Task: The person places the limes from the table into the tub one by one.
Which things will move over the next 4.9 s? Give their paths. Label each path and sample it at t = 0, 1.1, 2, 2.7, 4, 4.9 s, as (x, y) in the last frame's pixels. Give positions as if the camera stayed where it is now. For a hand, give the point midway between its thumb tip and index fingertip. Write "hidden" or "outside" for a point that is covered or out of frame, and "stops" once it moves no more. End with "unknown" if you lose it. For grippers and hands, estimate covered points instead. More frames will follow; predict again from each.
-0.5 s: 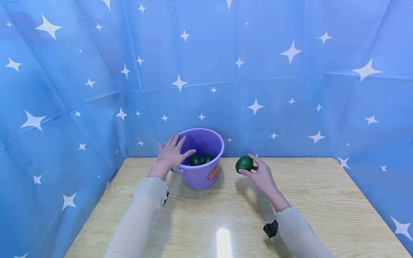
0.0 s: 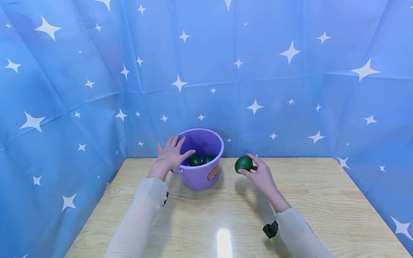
green lime: (243, 165) (242, 163) (240, 162) (240, 160) (237, 156) (233, 153)
right hand: (248, 161) (247, 160) (245, 158) (244, 157) (242, 153) (237, 150)

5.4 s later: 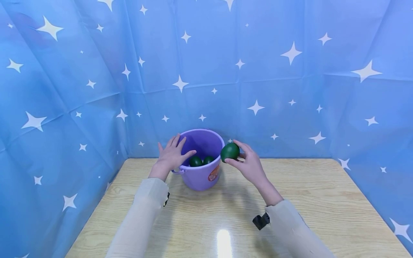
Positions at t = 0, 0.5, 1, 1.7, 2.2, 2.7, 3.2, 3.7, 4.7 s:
green lime: (230, 152) (227, 151) (224, 150) (222, 149) (218, 149) hidden hidden hidden hidden
right hand: (234, 149) (231, 148) (228, 147) (225, 146) (225, 146) (227, 146) (229, 147) (231, 148) unknown

